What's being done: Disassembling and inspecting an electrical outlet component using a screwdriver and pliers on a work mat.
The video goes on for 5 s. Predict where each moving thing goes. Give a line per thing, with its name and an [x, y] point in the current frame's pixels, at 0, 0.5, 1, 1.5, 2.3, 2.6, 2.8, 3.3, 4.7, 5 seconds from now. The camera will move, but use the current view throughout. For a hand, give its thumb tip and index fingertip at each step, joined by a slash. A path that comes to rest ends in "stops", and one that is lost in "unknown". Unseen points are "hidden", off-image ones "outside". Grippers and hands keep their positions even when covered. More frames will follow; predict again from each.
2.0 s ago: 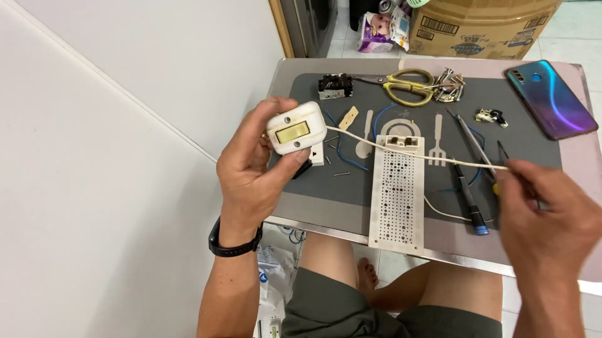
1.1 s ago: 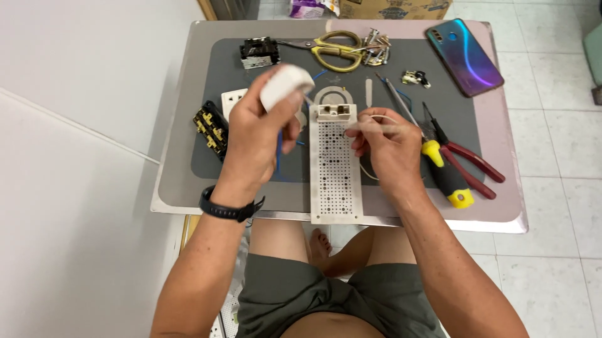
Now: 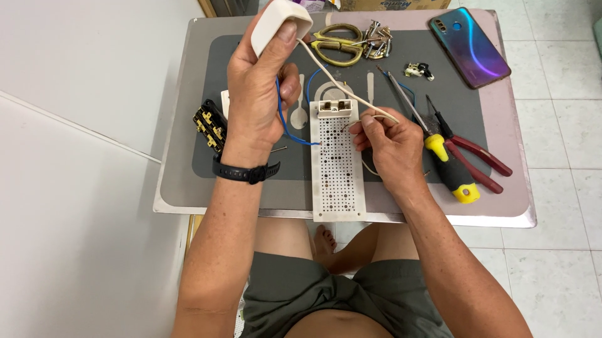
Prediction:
white rocker switch with wires: [280, 26] [297, 23] [314, 24] [360, 24] [321, 56] [325, 70] [323, 70] [313, 55] [308, 39] [316, 50]
white perforated mounting board with fuse holder: [338, 161] [338, 161] [338, 161] [338, 161] [338, 161] [338, 161] [351, 172] [350, 195] [339, 190] [341, 198]
left hand: [285, 38]/[278, 4] [307, 31]/[294, 3] [323, 31]/[308, 3] [374, 38]/[361, 13] [341, 65]/[321, 38] [337, 74]/[333, 61] [335, 74]/[332, 63] [329, 65]/[318, 28] [299, 40]/[332, 51] [316, 49]/[333, 49]
right hand: [364, 119]/[356, 120] [354, 135]/[347, 125] [369, 165]/[385, 140] [323, 142]/[321, 132] [364, 205]/[374, 210] [359, 223]/[344, 237] [361, 218]/[343, 229] [344, 245]/[334, 233] [331, 159]/[331, 129] [338, 172]/[337, 157]

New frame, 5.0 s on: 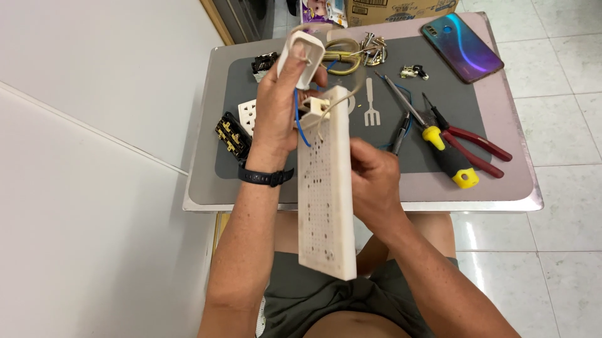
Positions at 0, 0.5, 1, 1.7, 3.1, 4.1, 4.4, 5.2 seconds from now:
white rocker switch with wires: [301, 59] [313, 88] [247, 82] [309, 159] [333, 192] [331, 146] [336, 147] [339, 152]
white perforated mounting board with fuse holder: [325, 183] [343, 216] [337, 188] [342, 210] [336, 203] [356, 199] stops
left hand: [299, 58]/[318, 57] [309, 71]/[322, 83] [247, 76]/[258, 66] [325, 173]/[309, 135] [325, 204]/[319, 176] [320, 167]/[316, 132] [325, 174]/[324, 142] [325, 181]/[326, 144]
right hand: [329, 165]/[327, 151] [343, 192]/[347, 184] [392, 219]/[392, 177] [361, 248]/[346, 234] [352, 243]/[345, 218] [398, 257]/[373, 224] [402, 260]/[377, 226] [393, 254]/[367, 224]

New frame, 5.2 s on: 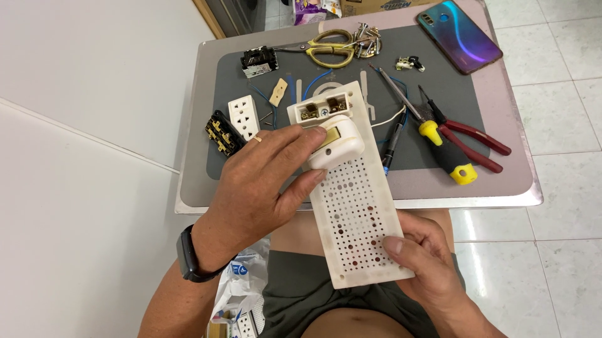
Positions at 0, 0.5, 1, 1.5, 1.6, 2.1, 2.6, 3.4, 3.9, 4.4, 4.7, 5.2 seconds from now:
white rocker switch with wires: [335, 142] [345, 161] [347, 172] [348, 184] [350, 191] [362, 210] [357, 234] [353, 230] [351, 240] [354, 224] [353, 226] [349, 237]
white perforated mounting board with fuse holder: [350, 186] [347, 190] [347, 195] [342, 207] [342, 210] [353, 225] [349, 234] [351, 225] [354, 224] [350, 234] [349, 231] [348, 227]
left hand: [322, 172]/[321, 134] [334, 189]/[343, 157] [342, 194]/[317, 150] [338, 209]/[323, 175] [340, 216]/[327, 179] [337, 225]/[318, 183] [324, 212]/[325, 186] [335, 234]/[341, 222] [331, 237]/[335, 238] [340, 236]/[336, 209] [331, 239]/[339, 217] [325, 240]/[334, 235]
right hand: [393, 246]/[367, 216] [379, 253]/[358, 221] [369, 252]/[352, 221] [360, 258]/[348, 213] [360, 257]/[352, 203] [372, 236]/[367, 179] [396, 248]/[360, 193] [392, 227]/[375, 198] [394, 232]/[380, 202] [392, 221]/[372, 198] [385, 237]/[373, 195] [387, 233]/[381, 200]

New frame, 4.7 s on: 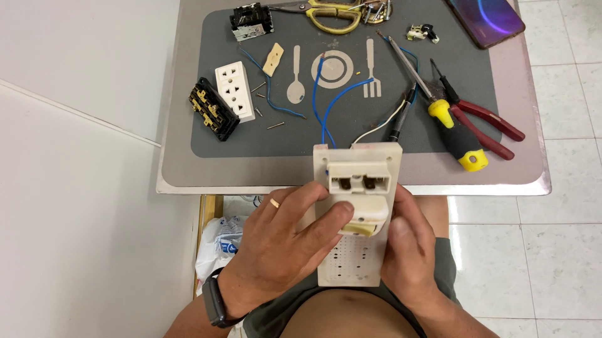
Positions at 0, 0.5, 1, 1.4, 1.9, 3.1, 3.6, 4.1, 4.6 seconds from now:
white rocker switch with wires: [360, 216] [355, 228] [357, 229] [363, 243] [361, 219] [341, 166] [332, 138] [311, 147] [268, 165]
white perforated mounting board with fuse holder: [354, 220] [353, 216] [357, 216] [362, 221] [355, 223] [350, 205] [352, 193] [332, 136] [290, 152]
left hand: [334, 228]/[346, 207] [327, 230]/[339, 226] [332, 232]/[345, 228] [339, 251]/[356, 245] [340, 230]/[342, 202] [329, 193]/[334, 162] [324, 161]/[328, 134] [332, 180]/[291, 127] [291, 197]/[268, 145]
right hand: [393, 227]/[379, 180] [393, 222]/[388, 186] [397, 222]/[393, 187] [400, 228]/[396, 194] [394, 214]/[384, 185] [367, 181]/[354, 163] [356, 147]/[343, 151] [316, 167]/[356, 137] [296, 216]/[306, 169]

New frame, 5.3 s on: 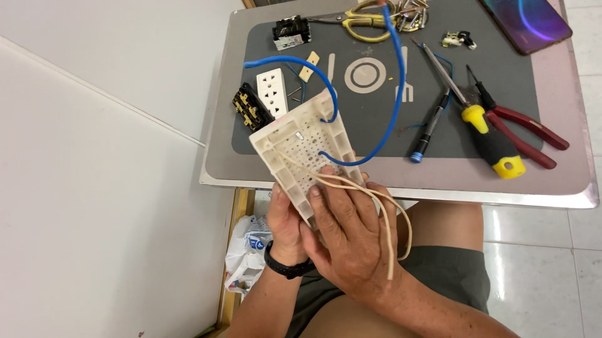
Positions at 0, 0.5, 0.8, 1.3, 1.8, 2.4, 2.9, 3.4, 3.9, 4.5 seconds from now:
white perforated mounting board with fuse holder: [310, 155] [314, 157] [316, 159] [317, 162] [319, 159] [324, 161] [324, 160] [319, 162] [325, 164] [337, 164]
left hand: [287, 192]/[299, 158] [286, 181]/[299, 158] [284, 170]/[307, 150] [292, 171]/[314, 155] [296, 172]/[319, 157] [302, 170]/[320, 154] [294, 171]/[304, 160] [292, 173]/[299, 160] [308, 163]/[314, 144] [319, 167]/[320, 142]
right hand: [306, 221]/[314, 187] [308, 217]/[316, 191] [313, 222]/[317, 193] [313, 222]/[320, 196] [317, 218]/[322, 195] [321, 226]/[325, 204] [323, 226]/[327, 202] [319, 225]/[323, 201] [319, 229]/[323, 205] [325, 227]/[331, 197]

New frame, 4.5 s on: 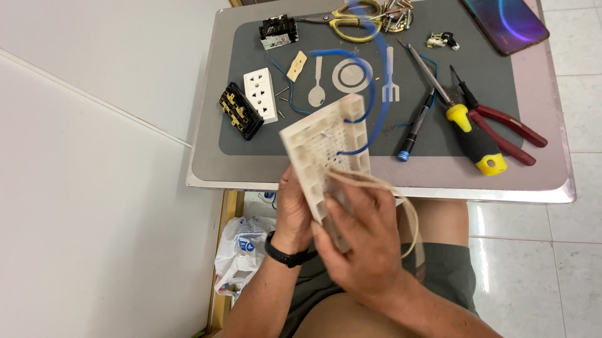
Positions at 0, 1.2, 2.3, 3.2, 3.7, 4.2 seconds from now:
white rocker switch with wires: hidden [356, 176] [376, 172] [377, 183] [333, 134] [336, 135]
white perforated mounting board with fuse holder: [329, 164] [354, 190] [371, 184] [378, 199] [338, 156] [340, 161]
left hand: [311, 167]/[312, 142] [373, 188]/[348, 163] [393, 176]/[356, 153] [377, 194]/[363, 160] [340, 146]/[328, 119] [339, 149]/[328, 120]
right hand: [319, 226]/[324, 197] [386, 210]/[367, 153] [392, 164]/[388, 148] [392, 173]/[392, 153] [337, 116]/[345, 112] [351, 130]/[367, 108]

